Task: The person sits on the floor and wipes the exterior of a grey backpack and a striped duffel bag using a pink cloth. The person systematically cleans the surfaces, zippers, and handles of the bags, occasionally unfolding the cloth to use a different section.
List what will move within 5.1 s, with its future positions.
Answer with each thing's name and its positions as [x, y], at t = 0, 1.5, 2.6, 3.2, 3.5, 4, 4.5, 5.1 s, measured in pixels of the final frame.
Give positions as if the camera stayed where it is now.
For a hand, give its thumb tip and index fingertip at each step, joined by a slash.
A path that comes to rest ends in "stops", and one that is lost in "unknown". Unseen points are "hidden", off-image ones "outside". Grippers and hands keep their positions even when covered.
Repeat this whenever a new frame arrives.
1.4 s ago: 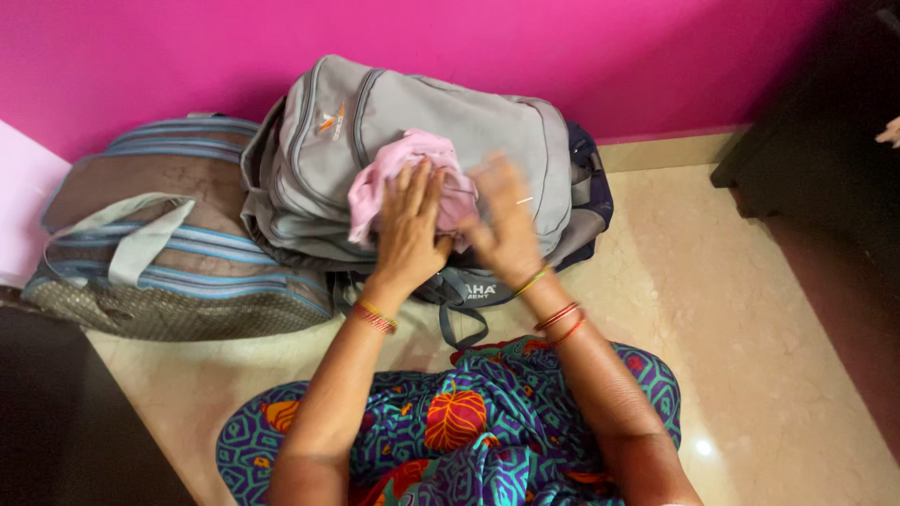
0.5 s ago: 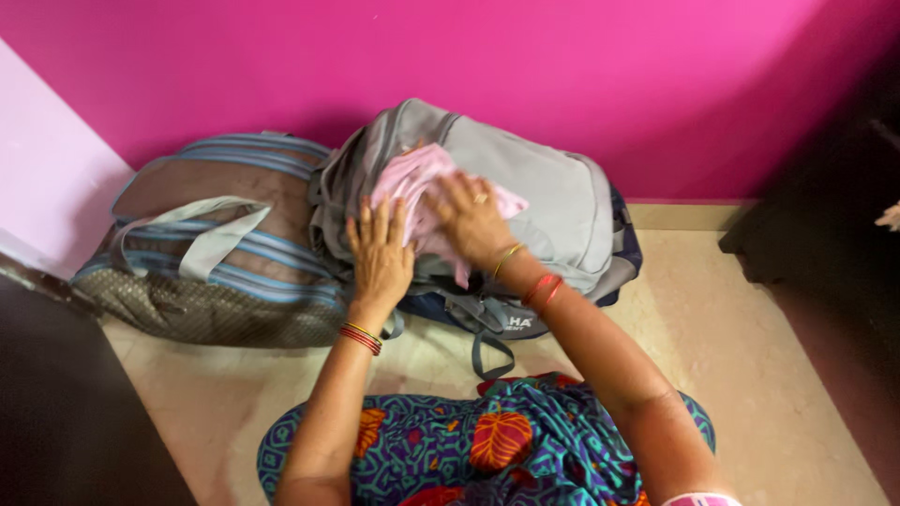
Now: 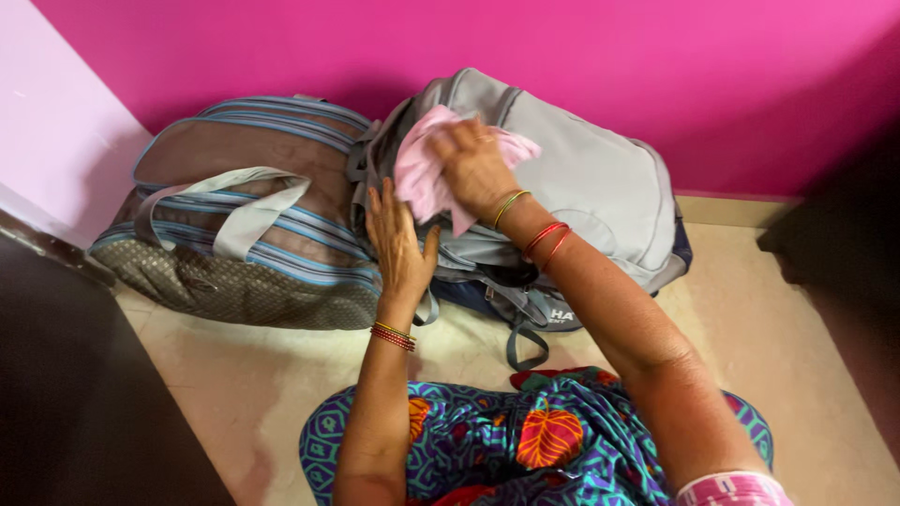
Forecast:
pink cloth: [443, 166] [430, 242] [484, 269] [479, 262] [507, 281] [504, 275] [569, 274] [549, 298]
left hand: [437, 230]/[397, 188] [464, 247]/[414, 224] [500, 275]/[484, 243] [489, 264]/[476, 238] [522, 295]/[519, 268] [523, 310]/[521, 271] [482, 266]/[482, 252] [482, 270]/[482, 254]
right hand: [447, 167]/[432, 147] [511, 270]/[505, 237] [530, 259]/[556, 210] [526, 259]/[556, 213] [537, 261]/[561, 220] [519, 317]/[517, 280] [569, 300]/[581, 271] [566, 315]/[563, 305]

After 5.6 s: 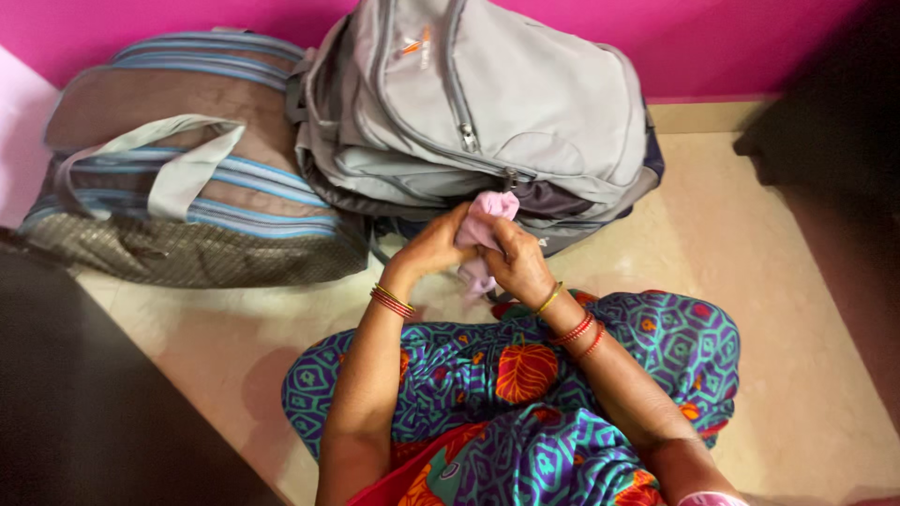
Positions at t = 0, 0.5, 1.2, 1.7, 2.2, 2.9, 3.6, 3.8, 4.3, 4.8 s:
pink cloth: [485, 228] [304, 156] [412, 189] [417, 187] [389, 166] [381, 137] [437, 193] [452, 221] [493, 201] [448, 98]
left hand: [480, 252]/[481, 210] [321, 186]/[297, 160] [423, 199]/[431, 184] [428, 209]/[433, 176] [385, 197]/[375, 159] [398, 171]/[394, 139] [457, 219]/[457, 190] [475, 231]/[475, 194] [473, 228]/[479, 181] [429, 194]/[389, 138]
right hand: [486, 250]/[477, 214] [503, 206]/[523, 151] [509, 207]/[526, 155] [486, 194]/[525, 140] [434, 105]/[440, 95] [451, 115]/[449, 115] [438, 125]/[446, 118] [446, 165]/[445, 141] [486, 226]/[499, 190] [399, 151]/[407, 83]

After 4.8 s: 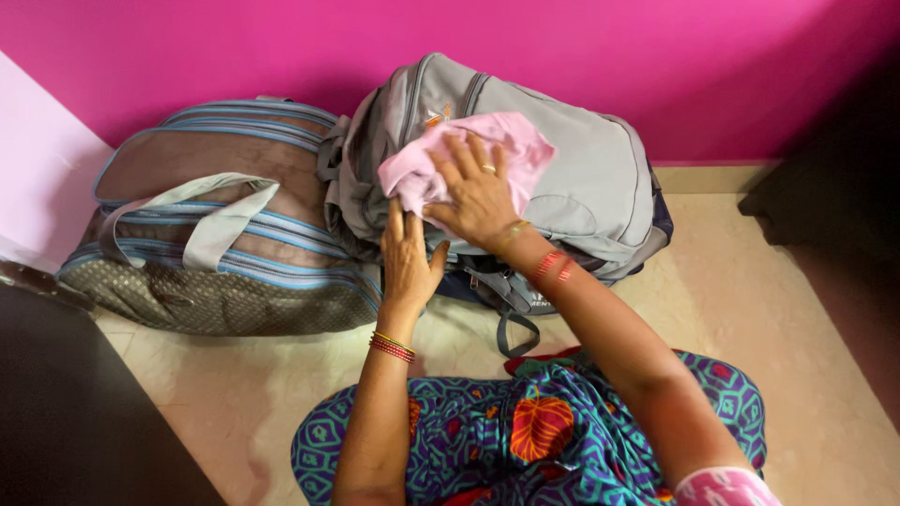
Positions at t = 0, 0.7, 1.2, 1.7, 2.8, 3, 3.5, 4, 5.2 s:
pink cloth: [467, 160] [556, 110] [572, 206] [645, 221] [648, 238] [659, 232] [670, 225] [654, 252] [689, 210]
grey backpack: [492, 169] [492, 169] [503, 175] [504, 179] [500, 177] [497, 180] [500, 180] [526, 189] [530, 176]
left hand: [447, 244]/[412, 194] [438, 239]/[409, 196] [445, 151]/[415, 128] [403, 154]/[396, 158] [408, 166]/[387, 159] [416, 186]/[395, 169] [388, 235]/[368, 225] [403, 276]/[407, 291] [529, 248]/[525, 234]
right hand: [422, 206]/[431, 147] [573, 122]/[580, 106] [579, 229]/[595, 196] [635, 227]/[646, 216] [624, 225]/[627, 221] [629, 224]/[644, 210] [632, 227]/[648, 206] [614, 264]/[634, 235] [655, 212]/[679, 203]

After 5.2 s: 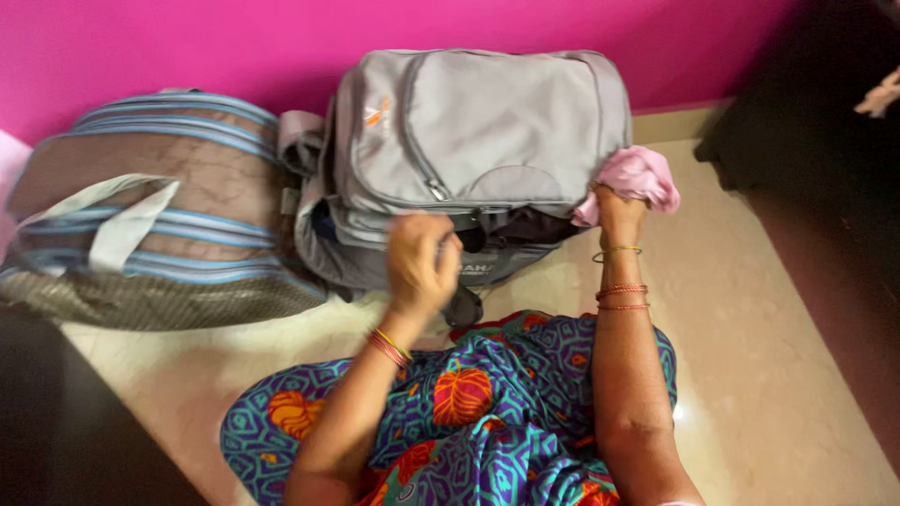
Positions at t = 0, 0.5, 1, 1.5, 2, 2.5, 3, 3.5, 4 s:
pink cloth: [633, 180] [640, 192] [657, 191] [565, 168] [574, 182] [573, 207] [509, 219] [512, 213] [519, 219]
grey backpack: [467, 152] [481, 164] [435, 173] [400, 149] [402, 149] [399, 171] [403, 164] stops
left hand: [451, 243]/[445, 229] [381, 155]/[371, 152] [352, 110]/[339, 62] [281, 155]/[235, 111] [347, 217]/[326, 189] [430, 304]/[431, 277] [448, 295]/[444, 274] [471, 287]/[458, 253] [471, 275]/[457, 244]
right hand: [598, 184]/[623, 172] [610, 176]/[610, 168] [631, 175]/[622, 164] [556, 159]/[550, 149] [557, 173]/[556, 163] [546, 215]/[544, 204] [496, 215]/[496, 203] [500, 216]/[502, 197] [498, 227]/[499, 208]

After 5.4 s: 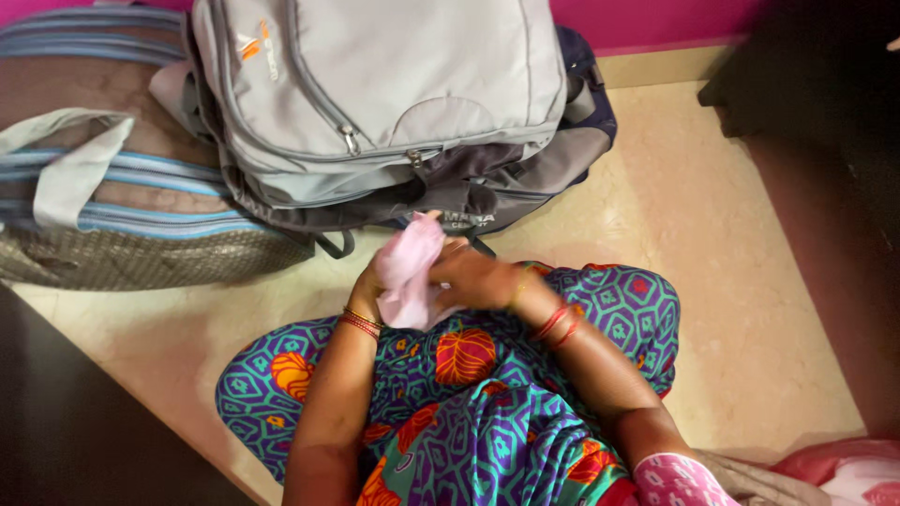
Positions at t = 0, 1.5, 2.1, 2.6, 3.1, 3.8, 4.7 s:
pink cloth: [412, 271] [380, 254] [431, 277] [444, 293] [460, 224] [468, 208] [463, 236]
grey backpack: [377, 96] [382, 104] [373, 105] [377, 108] [371, 99] [356, 87] [365, 80]
left hand: [442, 264]/[444, 227] [353, 204]/[380, 181] [446, 238]/[438, 205] [469, 266]/[469, 244] [466, 179]/[456, 167] [462, 152]/[455, 147] [466, 186]/[466, 188]
right hand: [436, 311]/[422, 291] [643, 121]/[642, 110] [505, 190]/[521, 172] [490, 225]/[494, 199] [485, 217]/[486, 211] [488, 198]/[489, 199] [593, 125]/[618, 98]

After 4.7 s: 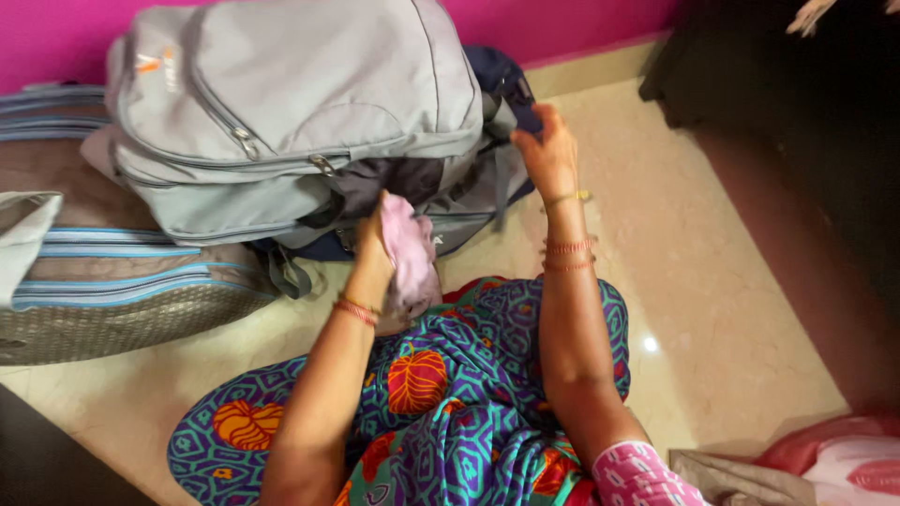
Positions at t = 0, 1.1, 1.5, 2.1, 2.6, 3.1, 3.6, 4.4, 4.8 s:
pink cloth: [408, 253] [693, 159] [404, 241] [348, 206] [334, 230] [327, 241] [265, 226] [228, 207] [58, 205]
grey backpack: [295, 115] [320, 101] stops
left hand: [404, 205]/[405, 207] [352, 232]/[322, 202] [332, 229]/[328, 225] [332, 232]/[331, 233] [336, 239]/[318, 222] [329, 249]/[327, 246] [216, 208]/[194, 195] [282, 209]/[251, 185] [88, 198]/[20, 205]
right hand: [517, 132]/[535, 105] [500, 178]/[508, 156] [419, 254]/[410, 233] [391, 212]/[384, 192] [378, 253]/[382, 237] [436, 209]/[423, 149] [441, 204]/[433, 148] stops

